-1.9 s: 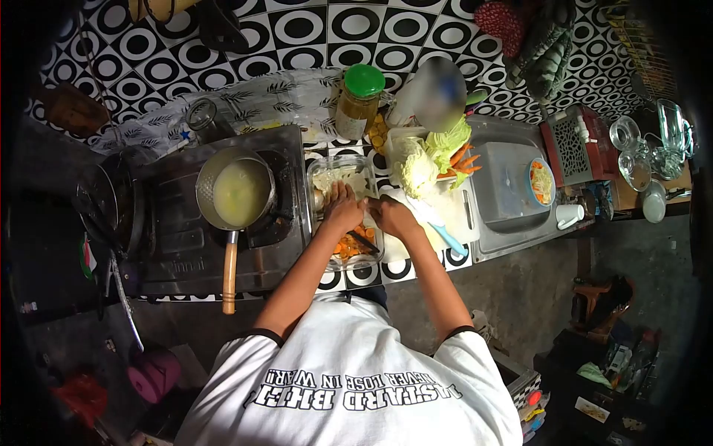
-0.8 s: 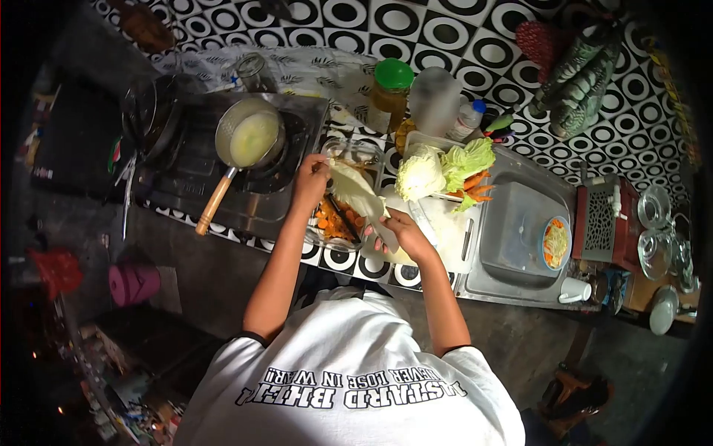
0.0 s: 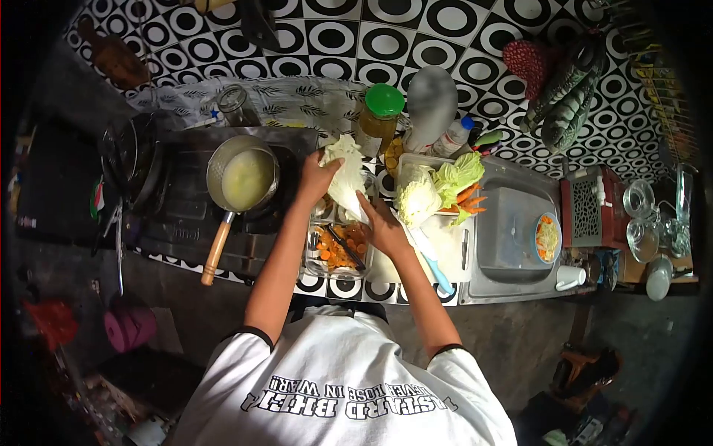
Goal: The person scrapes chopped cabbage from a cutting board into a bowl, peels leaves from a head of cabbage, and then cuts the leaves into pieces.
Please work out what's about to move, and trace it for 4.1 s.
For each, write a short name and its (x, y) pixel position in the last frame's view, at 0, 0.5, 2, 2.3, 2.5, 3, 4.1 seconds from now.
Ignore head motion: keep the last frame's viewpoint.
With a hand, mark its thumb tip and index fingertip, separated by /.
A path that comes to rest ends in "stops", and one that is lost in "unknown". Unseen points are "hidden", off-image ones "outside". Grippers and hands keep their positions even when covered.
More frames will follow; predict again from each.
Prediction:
pale napa cabbage leaf: (346, 177) (333, 179) (334, 179) (332, 178) (327, 181) (333, 172) (354, 172)
left hand: (340, 161)/(336, 152) (330, 159)/(329, 144) (315, 167)/(317, 154) (307, 172)/(306, 159) (301, 173)/(299, 163) (311, 158)/(310, 145) (328, 160)/(332, 132)
right hand: (363, 225)/(361, 192) (344, 218)/(348, 189) (341, 213)/(346, 203) (343, 217)/(353, 207) (343, 219)/(352, 208) (346, 211)/(354, 204) (347, 204)/(355, 203)

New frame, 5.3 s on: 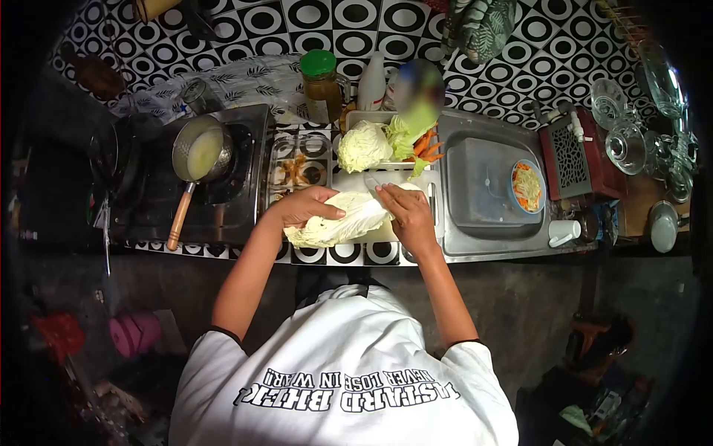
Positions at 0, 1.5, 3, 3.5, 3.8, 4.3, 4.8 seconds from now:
pale napa cabbage leaf: (348, 219) (327, 232) (234, 174) (248, 188) (258, 198) (326, 230) (384, 199)
knife with light blue handle: (374, 186) (374, 186) (374, 186) (374, 186) (374, 186) (395, 208) (433, 220)
left hand: (343, 211)/(353, 206) (314, 236)/(315, 219) (217, 175)/(217, 168) unknown
right hand: (398, 213)/(379, 187) (347, 201)/(352, 189) (303, 168)/(307, 159) (308, 172)/(307, 158) (311, 191)/(308, 173) (397, 226)/(411, 202) (439, 243)/(440, 226)

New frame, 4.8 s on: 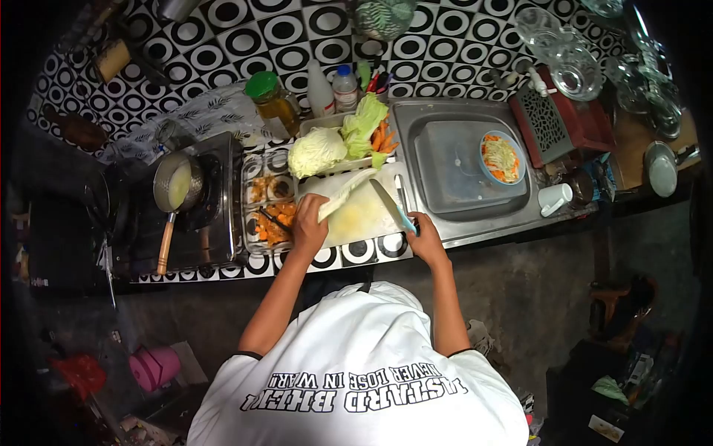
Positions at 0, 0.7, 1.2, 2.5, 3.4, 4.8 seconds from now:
pale napa cabbage leaf: (340, 197) (357, 223) (349, 213) (341, 222) stops
knife with light blue handle: (399, 210) (432, 222) (433, 224) (389, 227) (391, 224) (391, 218)
left hand: (323, 215)/(326, 202) (362, 236)/(352, 211) (347, 216)/(344, 199) (370, 231)/(376, 210) (377, 223)/(375, 201) (373, 223)/(373, 198)
right hand: (412, 232)/(410, 215) (435, 242)/(433, 228) (435, 247)/(433, 231) (395, 255)/(397, 234) (403, 254)/(401, 226) (407, 253)/(402, 218)

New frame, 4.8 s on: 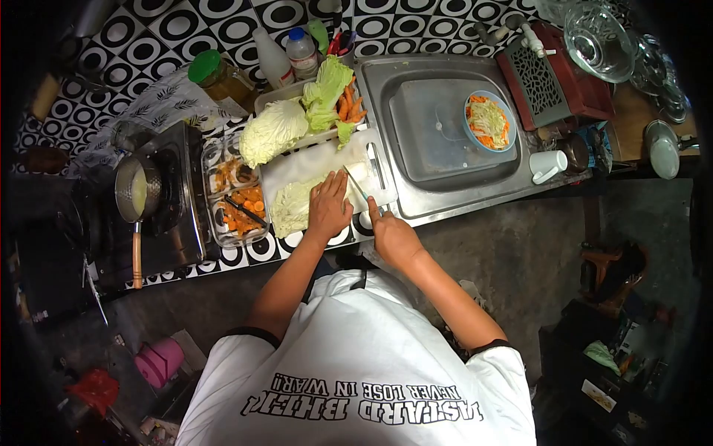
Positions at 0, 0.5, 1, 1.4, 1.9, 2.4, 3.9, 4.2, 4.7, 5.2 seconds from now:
pale napa cabbage leaf: (306, 203) (306, 200) (307, 199) (306, 199) (304, 203) (305, 204) (291, 205) stops
knife with light blue handle: (364, 196) (363, 201) (364, 195) (364, 195) (350, 176) (357, 184) (344, 203) stops
left hand: (345, 201)/(343, 173) (347, 202)/(344, 174) (347, 204)/(344, 172) (347, 204)/(343, 173) (347, 203)/(344, 174) (345, 204)/(341, 175) (330, 210)/(324, 184) (334, 208)/(332, 189) stops
right hand: (384, 236)/(376, 196) (380, 237)/(373, 203) (382, 234)/(373, 196) (381, 234)/(371, 197) (367, 212)/(358, 179) (374, 215)/(364, 184) (365, 237)/(362, 220) (360, 235)/(359, 218) (362, 231)/(358, 215) (362, 229)/(359, 213)

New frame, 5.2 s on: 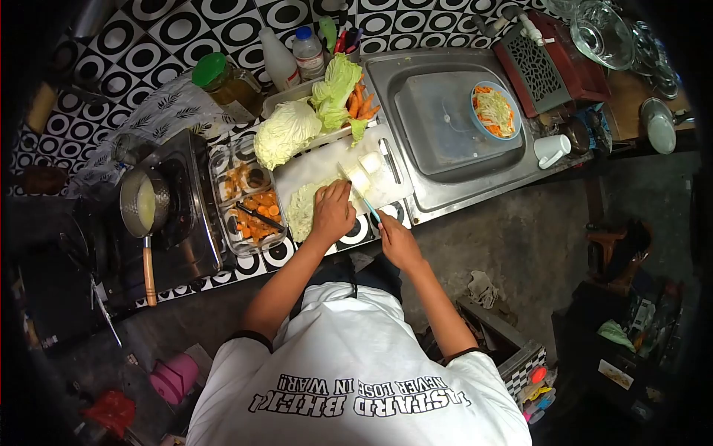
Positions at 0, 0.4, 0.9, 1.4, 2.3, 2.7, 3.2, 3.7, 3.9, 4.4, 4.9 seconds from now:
knife with light blue handle: (363, 198) (362, 197) (362, 196) (361, 196) (361, 196) (361, 194) (363, 197) (358, 191) (360, 194) (362, 183) (360, 209)
left hand: (349, 204)/(348, 184) (349, 205)/(348, 183) (355, 209)/(348, 183) (357, 210)/(348, 182) (357, 208)/(347, 181) (358, 209)/(348, 181) (358, 207)/(348, 179) (357, 207)/(348, 178) (356, 208)/(346, 178) (347, 205)/(344, 184) (335, 213)/(333, 192)
right hand: (383, 225)/(378, 210) (381, 228)/(381, 219) (375, 222)/(384, 223) (374, 219)/(384, 224) (372, 217)/(381, 222) (371, 215)/(379, 219) (373, 220)/(379, 222) (367, 212)/(374, 216) (371, 218)/(377, 220) (379, 201)/(380, 210) (376, 235)/(377, 236)

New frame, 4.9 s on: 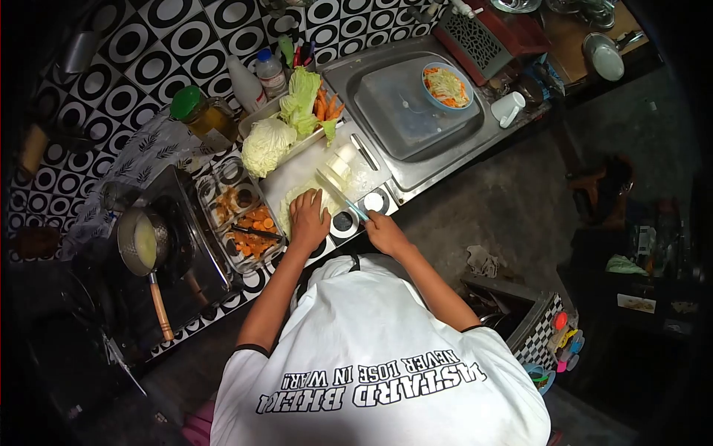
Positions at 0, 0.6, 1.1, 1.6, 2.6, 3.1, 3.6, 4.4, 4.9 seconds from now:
knife with light blue handle: (348, 201) (340, 202) (342, 203) (341, 202) (337, 200) (335, 203) (336, 202) (331, 195) (322, 190)
right hand: (368, 220)/(369, 223) (359, 221)/(363, 226) (358, 218)/(364, 225) (354, 215)/(359, 224) (352, 210)/(360, 227) (350, 212)/(358, 228) (350, 211)/(356, 225) (342, 207)/(352, 214) (333, 201)/(344, 210)

